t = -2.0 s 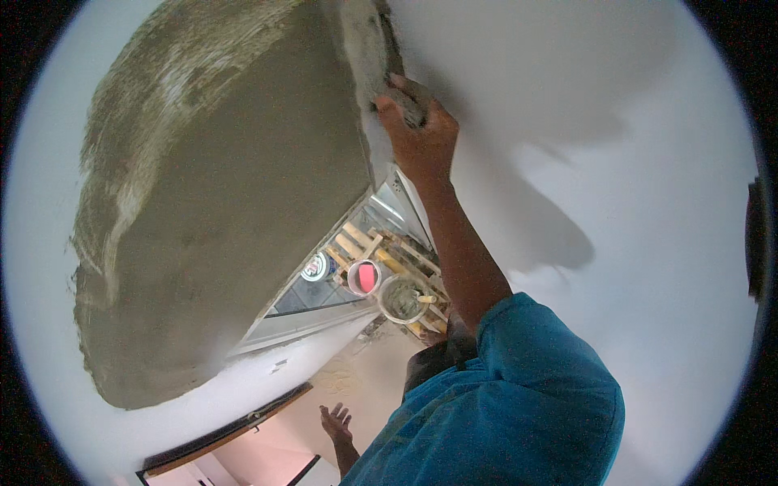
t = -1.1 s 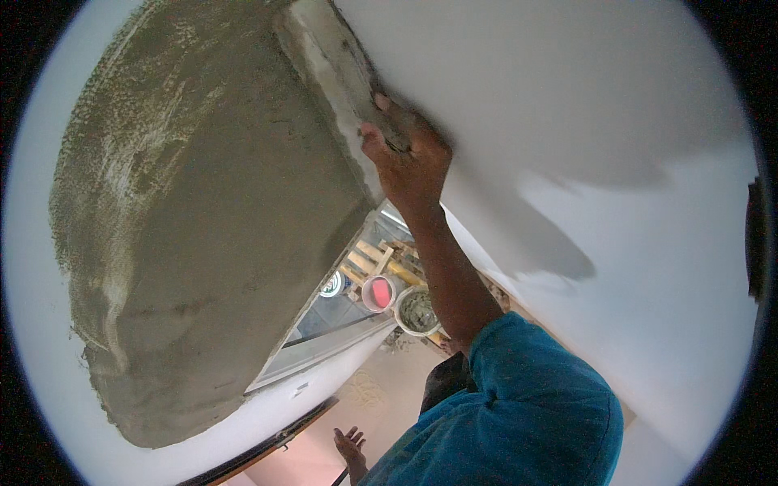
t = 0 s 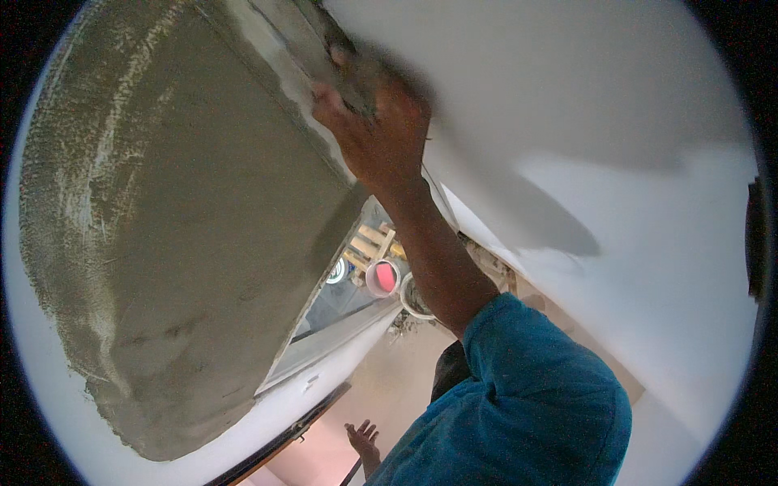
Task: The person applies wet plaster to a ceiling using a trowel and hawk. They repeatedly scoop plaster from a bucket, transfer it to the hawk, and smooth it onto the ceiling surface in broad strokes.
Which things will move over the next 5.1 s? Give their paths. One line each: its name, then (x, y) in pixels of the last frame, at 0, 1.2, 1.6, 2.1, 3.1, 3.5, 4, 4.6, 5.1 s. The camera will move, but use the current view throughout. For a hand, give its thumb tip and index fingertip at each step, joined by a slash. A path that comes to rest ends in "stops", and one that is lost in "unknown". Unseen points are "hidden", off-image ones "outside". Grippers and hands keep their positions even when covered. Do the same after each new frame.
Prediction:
rectangular steel plastering trowel: (319, 67) (372, 142) (362, 118) (305, 91) (234, 139) (188, 217) (277, 192) (233, 173) (191, 355)
left hand: (344, 425)/(351, 424) (345, 426)/(353, 424) (348, 422)/(355, 419) (351, 424)/(359, 422) (353, 420)/(360, 418) (356, 417)/(365, 414) (359, 416)/(365, 413) (368, 425)/(374, 422) (373, 426)/(380, 420)
right hand: (320, 97)/(338, 61) (384, 170)/(395, 145) (387, 168)/(396, 140) (324, 135)/(334, 96) (275, 172)/(274, 129) (247, 220)/(190, 222) (317, 209)/(313, 159) (268, 196)/(268, 154) (223, 358)/(199, 335)

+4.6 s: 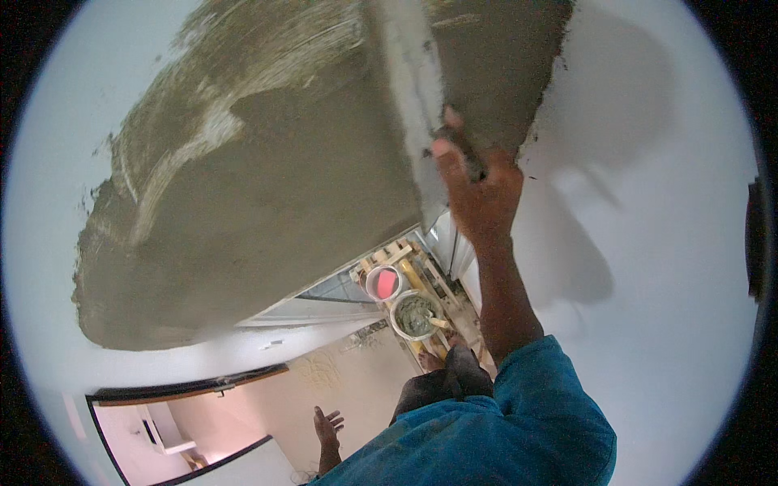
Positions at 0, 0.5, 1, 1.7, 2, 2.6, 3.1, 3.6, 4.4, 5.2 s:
rectangular steel plastering trowel: (421, 109) (239, 243) (397, 287) (474, 223) (482, 188) (428, 208) (484, 171) (462, 201) (444, 214) (451, 179)
left hand: (315, 409)/(319, 409) (320, 412)/(326, 410) (355, 391)/(363, 386) (405, 290)/(408, 281) (384, 332)/(384, 328) (361, 367)/(362, 369) (360, 371)/(361, 373) (356, 383)/(357, 380) (350, 377)/(353, 377) (344, 374)/(349, 372)
right hand: (442, 146)/(457, 117) (273, 265)/(271, 226) (397, 299)/(385, 288) (477, 236)/(473, 225) (482, 204)/(495, 194) (456, 213)/(465, 206) (489, 188)/(501, 183) (457, 215)/(463, 211) (452, 224)/(438, 218) (450, 204)/(463, 190)

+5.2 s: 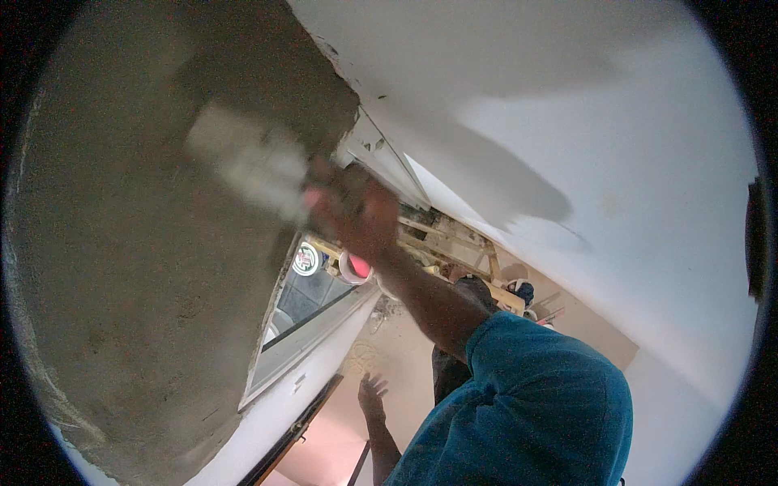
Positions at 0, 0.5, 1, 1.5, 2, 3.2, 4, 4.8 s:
rectangular steel plastering trowel: (277, 174) (229, 169) (280, 69) (357, 142) (321, 111) (267, 49) (228, 27) (369, 168)
left hand: (364, 380)/(370, 373) (369, 389)/(373, 384) (369, 384)/(375, 379) (372, 386)/(379, 381) (375, 387)/(380, 381) (376, 401)/(383, 397) (368, 387)/(374, 382) (369, 396)/(375, 391)
right hand: (291, 204)/(305, 171) (266, 187)/(279, 157) (308, 105)/(324, 70) (362, 159)/(372, 135) (343, 151)/(356, 131) (285, 75)/(312, 39) (262, 58)/(287, 13) (371, 182)/(379, 163)

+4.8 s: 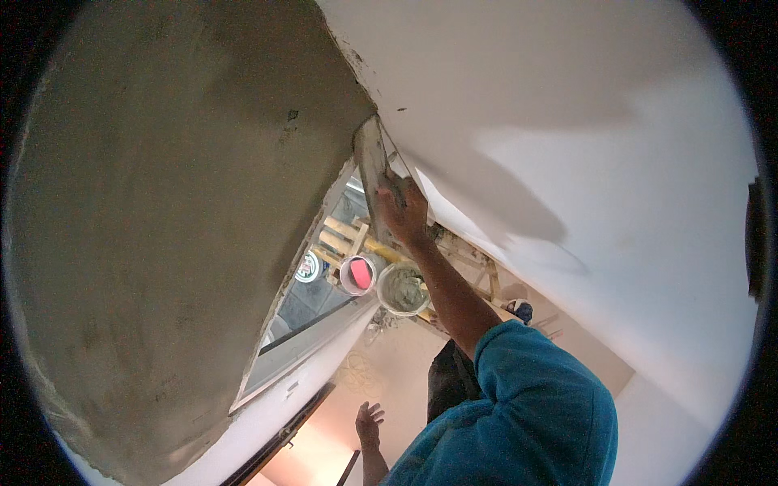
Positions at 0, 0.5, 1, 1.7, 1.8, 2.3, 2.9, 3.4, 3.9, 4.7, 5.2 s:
rectangular steel plastering trowel: (378, 180) (281, 48) (260, 239) (328, 196) (288, 185) (232, 309) (311, 228) (323, 201) (311, 193) (260, 114) (230, 320)
right hand: (380, 194)/(389, 175) (286, 67)/(314, 28) (284, 255)/(276, 219) (330, 213)/(337, 193) (295, 221)/(307, 186) (278, 319)/(264, 277) (315, 260)/(321, 224) (324, 211)/(326, 197) (305, 214)/(319, 189) (259, 157)/(270, 110) (270, 323)/(252, 285)

